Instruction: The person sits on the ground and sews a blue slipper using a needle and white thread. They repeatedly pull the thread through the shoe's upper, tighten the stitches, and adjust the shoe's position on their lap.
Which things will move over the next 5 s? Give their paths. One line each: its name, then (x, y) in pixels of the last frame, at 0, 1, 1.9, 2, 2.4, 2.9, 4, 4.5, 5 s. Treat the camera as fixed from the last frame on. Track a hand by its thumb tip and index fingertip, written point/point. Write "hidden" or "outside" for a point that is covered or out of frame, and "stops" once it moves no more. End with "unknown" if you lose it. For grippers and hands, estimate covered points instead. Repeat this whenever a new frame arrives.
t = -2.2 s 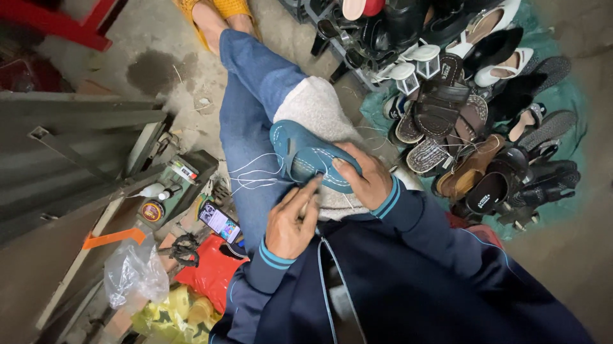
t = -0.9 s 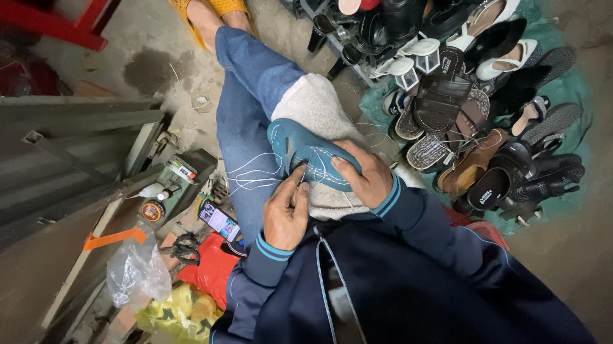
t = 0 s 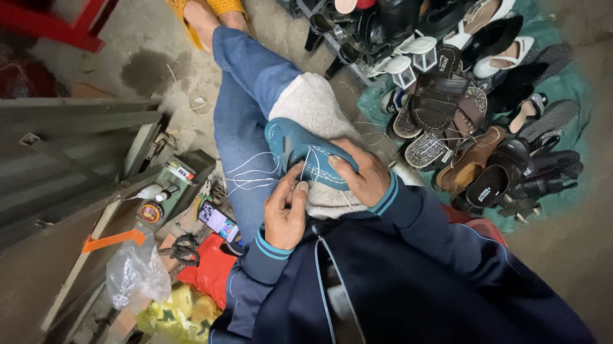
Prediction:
blue slipper: (307, 155) (308, 155) (304, 158) (302, 165) (297, 173) (297, 173) (304, 160) stops
sewing needle with handle: (300, 178) (301, 177) hidden hidden hidden (167, 248) (296, 186) (295, 190) (281, 184)
white thread: (253, 174) (254, 174) (210, 219) (203, 227) (280, 178) (238, 212) (252, 184) (257, 180) (254, 178)
left hand: (302, 186)/(303, 165) (304, 182)/(305, 163) (98, 278)/(121, 280) (96, 291)/(115, 295) (268, 198)/(260, 182) (194, 237)/(194, 238) (302, 181)/(304, 179) (305, 188)/(305, 186) (294, 183)/(294, 183)
right hand: (333, 156)/(327, 143) (333, 154)/(326, 144) (326, 171)/(324, 155) (326, 178)/(319, 161) (352, 159)/(365, 174) (347, 182)/(335, 181) (316, 179)/(315, 147) (322, 170)/(316, 151) (326, 167)/(325, 160)

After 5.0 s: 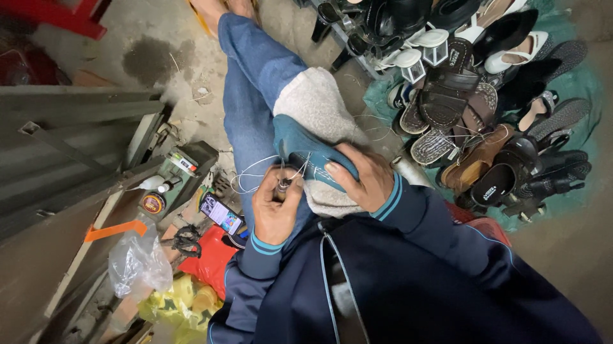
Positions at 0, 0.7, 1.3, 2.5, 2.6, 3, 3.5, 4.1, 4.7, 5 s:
sewing needle with handle: (285, 180) (285, 197) (282, 187) hidden hidden hidden (272, 206) (281, 190) (292, 172) (297, 169)
white thread: (259, 173) (264, 179) (265, 173) (290, 204) (266, 214) (263, 174) (291, 176) (265, 166) stops
left hand: (299, 179)/(299, 180) (305, 193)/(313, 183) (301, 172)/(305, 170) (267, 243)/(269, 257) (238, 268)/(237, 276) (215, 228)/(181, 219) (288, 196)/(290, 199) (250, 170)/(265, 185) (297, 191)/(292, 165) (302, 180)/(299, 158)
right hand: (332, 164)/(331, 156) (334, 161)/(332, 154) (338, 157)/(332, 153) (335, 160)/(340, 154) (340, 156)/(344, 162) (326, 175)/(337, 166) (346, 121)/(363, 129) (330, 160)/(330, 149) (332, 155)/(335, 152) (328, 154)/(335, 151)

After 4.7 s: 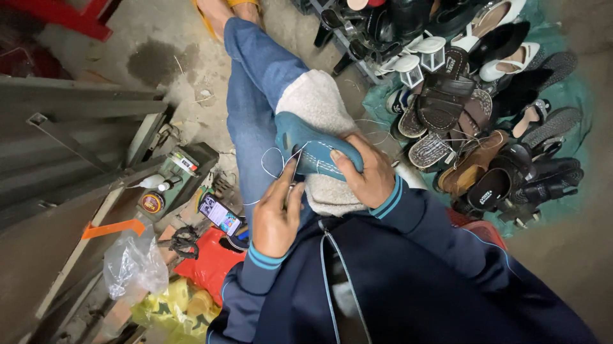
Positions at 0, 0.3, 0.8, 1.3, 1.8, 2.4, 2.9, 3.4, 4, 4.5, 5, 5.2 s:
blue slipper: (314, 148) (315, 147) (314, 147) (314, 146) (314, 146) (311, 148) (313, 151) (315, 156) (300, 153) (307, 150) (313, 147) (312, 147)
white thread: (273, 162) (273, 161) (274, 160) (275, 160) (275, 159) (249, 180) (238, 215) (293, 163) (252, 164) (272, 161) (259, 168) (259, 167)
left hand: (300, 186)/(295, 160) (304, 175)/(302, 155) (308, 173)/(305, 150) (300, 180)/(299, 162) (291, 179)/(296, 166) (185, 220)/(152, 201) (116, 302)/(125, 306) (285, 184)/(275, 165) (288, 174)/(298, 195) (243, 167)/(254, 182) (291, 182)/(287, 157) (297, 171)/(296, 153)
right hand: (334, 151)/(337, 149) (331, 150)/(337, 148) (334, 148)/(336, 147) (333, 149)/(336, 148) (334, 148)/(337, 150) (332, 160)/(335, 147) (337, 162)/(336, 147) (384, 134)/(405, 150) (322, 185)/(316, 141) (324, 157)/(322, 139) (331, 151)/(326, 134) (330, 152)/(327, 136)

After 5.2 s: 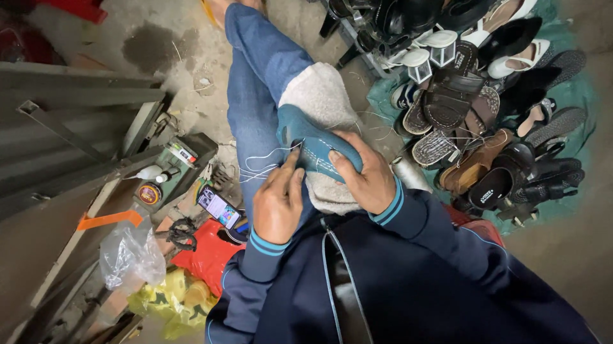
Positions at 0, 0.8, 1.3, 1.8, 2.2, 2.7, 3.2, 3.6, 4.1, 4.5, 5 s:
blue slipper: (315, 143) (315, 143) (316, 143) (316, 144) (316, 143) (316, 144) (315, 143) (314, 148) (347, 170) (308, 211) (342, 180)
sewing needle with handle: (297, 161) (295, 161) (298, 159) (297, 160) (295, 164) (296, 161) (293, 165) (262, 190) (216, 225) (174, 258) (209, 193)
white thread: (262, 164) (261, 164) (262, 164) (260, 171) (258, 172) (256, 172) (255, 172) (252, 177) (270, 210) (234, 227) (268, 180)
left hand: (300, 170)/(299, 151) (299, 169)/(296, 150) (301, 166)/(301, 148) (300, 169)/(299, 158) (296, 174)/(296, 163) (302, 165)/(300, 157) (299, 168)/(302, 159) (297, 178)/(299, 178) (246, 241)/(238, 239) (199, 263)/(200, 261) (234, 208)/(226, 210)
right hand: (335, 151)/(331, 133) (336, 149)/(332, 132) (336, 149)/(333, 132) (336, 150)/(332, 133) (336, 149)/(333, 132) (337, 148)/(332, 132) (335, 149)/(329, 135) (335, 158)/(335, 150) (369, 182)/(368, 158) (344, 215)/(346, 197) (361, 183)/(366, 168)

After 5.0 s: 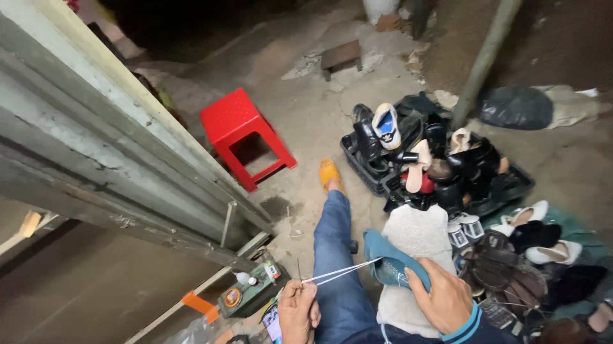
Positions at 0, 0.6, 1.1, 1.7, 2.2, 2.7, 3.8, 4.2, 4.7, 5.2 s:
blue slipper: (395, 262) (402, 246) (370, 256) (356, 245) stops
sewing needle with handle: (300, 270) (286, 266) (260, 270) (271, 289) (279, 290) (288, 292) (240, 286) (223, 284) (275, 285) (323, 286)
white thread: (341, 272) (341, 257) (318, 262) (302, 269) (323, 267) (325, 270) (525, 288) (305, 264) (332, 274) (350, 273)
left hand: (312, 288)/(306, 288) (301, 277)/(293, 267) (271, 278)/(270, 277) (276, 294)/(275, 287) (286, 300)/(285, 294) (294, 293)/(290, 277) (399, 279)/(401, 264) (247, 291)/(252, 288) (313, 269)/(311, 258) (342, 284)/(342, 285)
right hand: (408, 272)/(413, 267) (428, 256)/(428, 247) (388, 265)/(388, 255) (319, 277)/(319, 259) (324, 285)/(320, 275) (330, 333)/(333, 332) outside outside/(361, 330) (391, 281)/(378, 269) (393, 246)/(389, 234)

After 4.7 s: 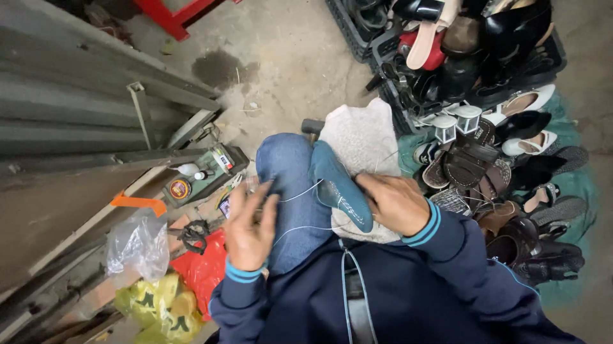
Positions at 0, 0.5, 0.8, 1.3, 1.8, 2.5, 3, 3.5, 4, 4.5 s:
blue slipper: (339, 186) (339, 186) (339, 186) (339, 186) (339, 186) (365, 162) (357, 169) stops
sewing needle with handle: (225, 220) (287, 212) (257, 185) hidden hidden (305, 181) (329, 173) (334, 173) (329, 174) (327, 184)
white thread: (299, 196) (321, 195) (297, 188) (344, 169) (316, 181) (318, 164) (285, 179) (287, 177) (318, 162) (317, 174)
white towel: (364, 153) (364, 153) (363, 146) (374, 163) (372, 149) (379, 125) stops
left hand: (275, 198)/(272, 184) (311, 209)/(310, 209) (263, 184)/(268, 198) (259, 181)/(262, 193) (243, 195)/(242, 211) (297, 204)/(301, 184) (324, 189)/(331, 174) (329, 183)/(336, 170) (324, 189)/(327, 171) (319, 199)/(324, 181)
right hand: (366, 197)/(354, 183) (382, 172)/(380, 155) (351, 195)/(355, 196) (411, 145)/(406, 146) (341, 252)/(345, 172) (349, 203)/(373, 144) (335, 206)/(363, 153) (334, 210)/(364, 152) (339, 203)/(369, 147) (341, 211)/(368, 152)

